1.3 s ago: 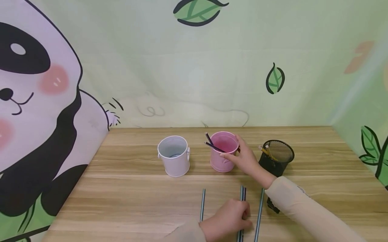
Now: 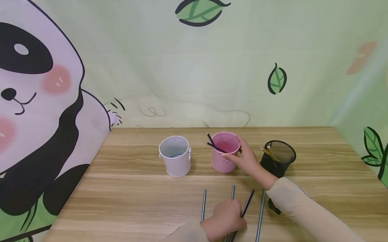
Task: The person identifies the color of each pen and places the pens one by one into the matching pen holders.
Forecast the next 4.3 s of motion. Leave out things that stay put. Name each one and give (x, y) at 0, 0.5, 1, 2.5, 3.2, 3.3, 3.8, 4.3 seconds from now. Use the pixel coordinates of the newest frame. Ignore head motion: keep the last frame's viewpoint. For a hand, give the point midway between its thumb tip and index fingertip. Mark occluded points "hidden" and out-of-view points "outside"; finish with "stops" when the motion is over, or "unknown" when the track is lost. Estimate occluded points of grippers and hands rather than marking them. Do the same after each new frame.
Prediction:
dark blue pencil: (243, 215) (242, 215) (234, 212) (223, 198) (224, 172) (224, 168) (225, 156) (220, 143)
left hand: (232, 215) (232, 214) (228, 211) (218, 197) (216, 178) (216, 175) (218, 165) (216, 151)

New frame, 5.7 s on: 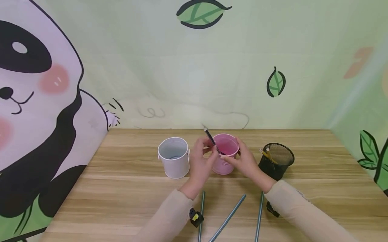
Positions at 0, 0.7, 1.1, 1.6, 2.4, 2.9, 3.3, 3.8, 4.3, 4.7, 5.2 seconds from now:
dark blue pencil: (213, 142) (221, 150) stops
left hand: (211, 142) (218, 148) (218, 149) (218, 150) (216, 151) (207, 150) (199, 147) (189, 143) (179, 142) (174, 144) (171, 146)
right hand: (222, 145) (223, 144) (223, 144) (225, 144) (224, 144) (225, 144) (230, 146) (233, 155) (240, 172) (250, 196) (252, 207)

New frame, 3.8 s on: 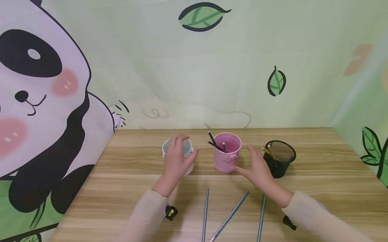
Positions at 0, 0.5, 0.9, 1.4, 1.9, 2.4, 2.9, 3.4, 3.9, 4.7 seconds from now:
teal pencil: (262, 216) (262, 216) (262, 216) (262, 216) (266, 216) (267, 214) (267, 213) (267, 214) (268, 213) (264, 207)
left hand: (192, 141) (182, 140) (177, 143) (175, 145) stops
right hand: (235, 153) (242, 169) (252, 193) (254, 204) (258, 205) (259, 205) (259, 206) (259, 205) (259, 205) (256, 198)

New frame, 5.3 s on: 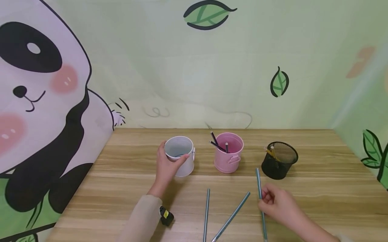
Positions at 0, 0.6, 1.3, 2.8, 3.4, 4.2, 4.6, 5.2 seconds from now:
teal pencil: (261, 204) (248, 185) (234, 172) (203, 150) (194, 148) (190, 151) (188, 152) (187, 152)
right hand: (253, 194) (241, 181) (228, 168) (203, 146) (196, 144) (193, 146) (190, 146) (189, 148)

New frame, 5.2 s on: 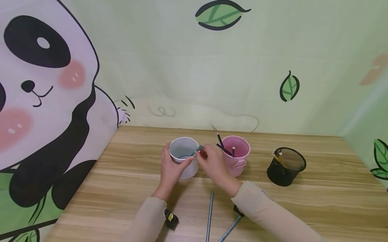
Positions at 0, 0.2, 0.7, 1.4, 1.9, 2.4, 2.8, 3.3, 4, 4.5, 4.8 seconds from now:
teal pencil: (235, 224) (235, 224) (235, 224) (235, 224) (235, 224) (235, 224) (236, 223) (236, 223) (242, 224) (244, 223) (244, 219)
right hand: (195, 150) (195, 151) (197, 153) (209, 162) (227, 171) (238, 185) (240, 195) (241, 197) (238, 199) (239, 197) (238, 192)

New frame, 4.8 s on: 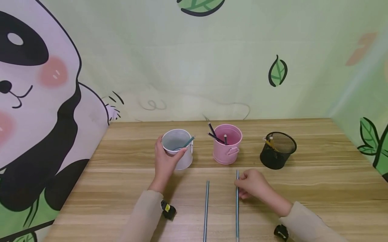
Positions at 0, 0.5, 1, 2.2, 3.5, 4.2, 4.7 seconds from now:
teal pencil: (238, 205) (235, 201) (231, 195) (206, 146) (183, 146) (181, 148) (180, 149)
right hand: (232, 179) (227, 176) (224, 172) (206, 141) (185, 144) (181, 146) (182, 148)

